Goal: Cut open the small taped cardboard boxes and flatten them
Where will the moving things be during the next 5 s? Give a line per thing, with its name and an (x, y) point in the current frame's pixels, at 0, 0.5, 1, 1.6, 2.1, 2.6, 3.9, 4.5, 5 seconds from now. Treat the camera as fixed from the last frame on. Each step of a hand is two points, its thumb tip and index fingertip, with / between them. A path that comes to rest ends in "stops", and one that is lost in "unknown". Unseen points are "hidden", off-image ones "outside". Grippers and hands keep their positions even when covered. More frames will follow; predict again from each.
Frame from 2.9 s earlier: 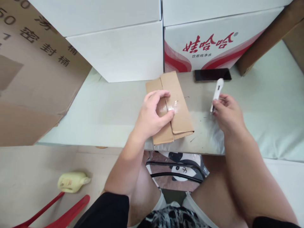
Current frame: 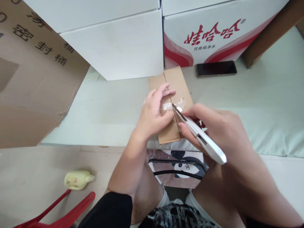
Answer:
small brown taped cardboard box: (171, 105) (171, 105) (171, 105) (171, 105) (173, 106) (176, 106) (177, 108) stops
white utility knife: (200, 136) (197, 139) (200, 142) (208, 141) (228, 138) (248, 140) (204, 110) (206, 111) (220, 113)
left hand: (168, 112)/(175, 85) (167, 111)/(174, 86) (167, 111)/(174, 87) (167, 111)/(174, 89) (174, 109)/(176, 98) (179, 113)/(180, 110) (180, 116)/(181, 101) (181, 118)/(184, 101) (180, 118)/(186, 103)
right hand: (182, 123)/(185, 126) (183, 126)/(189, 131) (185, 128)/(191, 133) (187, 127)/(187, 130) (196, 121)/(198, 117) (205, 118)/(208, 115) (187, 106)/(193, 103) (188, 107)/(193, 103) unknown

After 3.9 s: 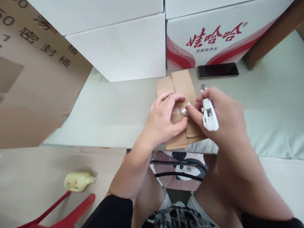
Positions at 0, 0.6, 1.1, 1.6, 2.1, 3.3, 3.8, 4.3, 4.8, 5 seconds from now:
small brown taped cardboard box: (181, 109) (180, 109) (182, 108) (183, 107) (182, 105) (180, 103) (180, 103) (184, 106) (192, 107) (193, 107)
white utility knife: (209, 111) (211, 112) (226, 114) (251, 118) (239, 121) (225, 135) (227, 133) (249, 102) hidden hidden
left hand: (184, 118)/(185, 102) (185, 119)/(188, 102) (184, 119)/(190, 104) (191, 129)/(192, 110) (200, 151)/(201, 118) (193, 147)/(196, 124) (192, 146)/(194, 129) (194, 147)/(203, 117) (176, 110)/(176, 98) (177, 111)/(180, 100)

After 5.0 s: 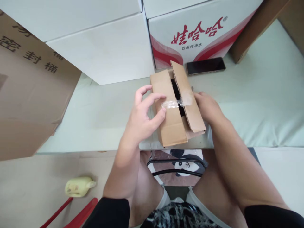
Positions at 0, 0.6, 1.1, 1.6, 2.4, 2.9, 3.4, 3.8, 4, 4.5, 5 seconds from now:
small brown taped cardboard box: (178, 105) (176, 106) (175, 106) (174, 106) (174, 105) (181, 101) (179, 101) (177, 104) (175, 112) (181, 121) (183, 123)
left hand: (163, 110)/(165, 99) (162, 111)/(165, 99) (160, 111)/(162, 100) (159, 110)/(161, 100) (175, 117)/(175, 105) (176, 115)/(174, 103) (173, 115)/(171, 104) (159, 107)/(152, 87) (145, 100)/(131, 82) (151, 104)/(146, 91) (150, 114)/(156, 111)
right hand: (191, 102)/(186, 99) (180, 104)/(187, 96) (185, 102)/(183, 98) (181, 102)/(180, 99) (178, 119)/(175, 103) (210, 110)/(189, 90) (209, 108)/(195, 76) (218, 109)/(199, 79) (223, 110)/(200, 81) (220, 107)/(194, 104) (220, 105)/(193, 106)

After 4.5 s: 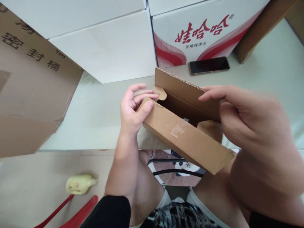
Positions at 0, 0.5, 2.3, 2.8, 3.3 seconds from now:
small brown taped cardboard box: (185, 120) (187, 123) hidden (183, 107) (171, 107)
left hand: (155, 103)/(149, 89) (153, 113)/(159, 110) unknown
right hand: (227, 107)/(199, 103) (226, 105)/(199, 105) (253, 97)/(236, 109) (207, 111)/(198, 114) (207, 132)/(203, 135)

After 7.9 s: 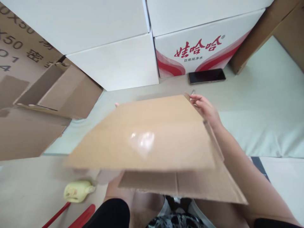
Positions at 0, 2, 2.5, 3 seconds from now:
small brown taped cardboard box: hidden (148, 121) (181, 80) (190, 76)

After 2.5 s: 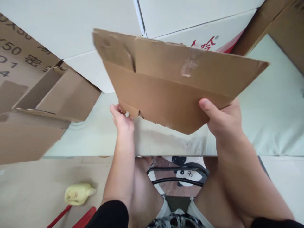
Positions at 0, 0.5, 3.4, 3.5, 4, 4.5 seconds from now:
small brown taped cardboard box: (171, 82) (178, 79) outside outside outside hidden
left hand: (109, 103)/(120, 106) (122, 100)/(127, 94) (254, 53)/(257, 62) (261, 58)/(261, 66) (177, 104)/(167, 118) (116, 110)/(118, 123)
right hand: (198, 101)/(195, 97) (197, 107)/(195, 101) (281, 83)/(278, 77) (280, 82)/(278, 77) (230, 94)/(228, 89) (174, 120)/(173, 118)

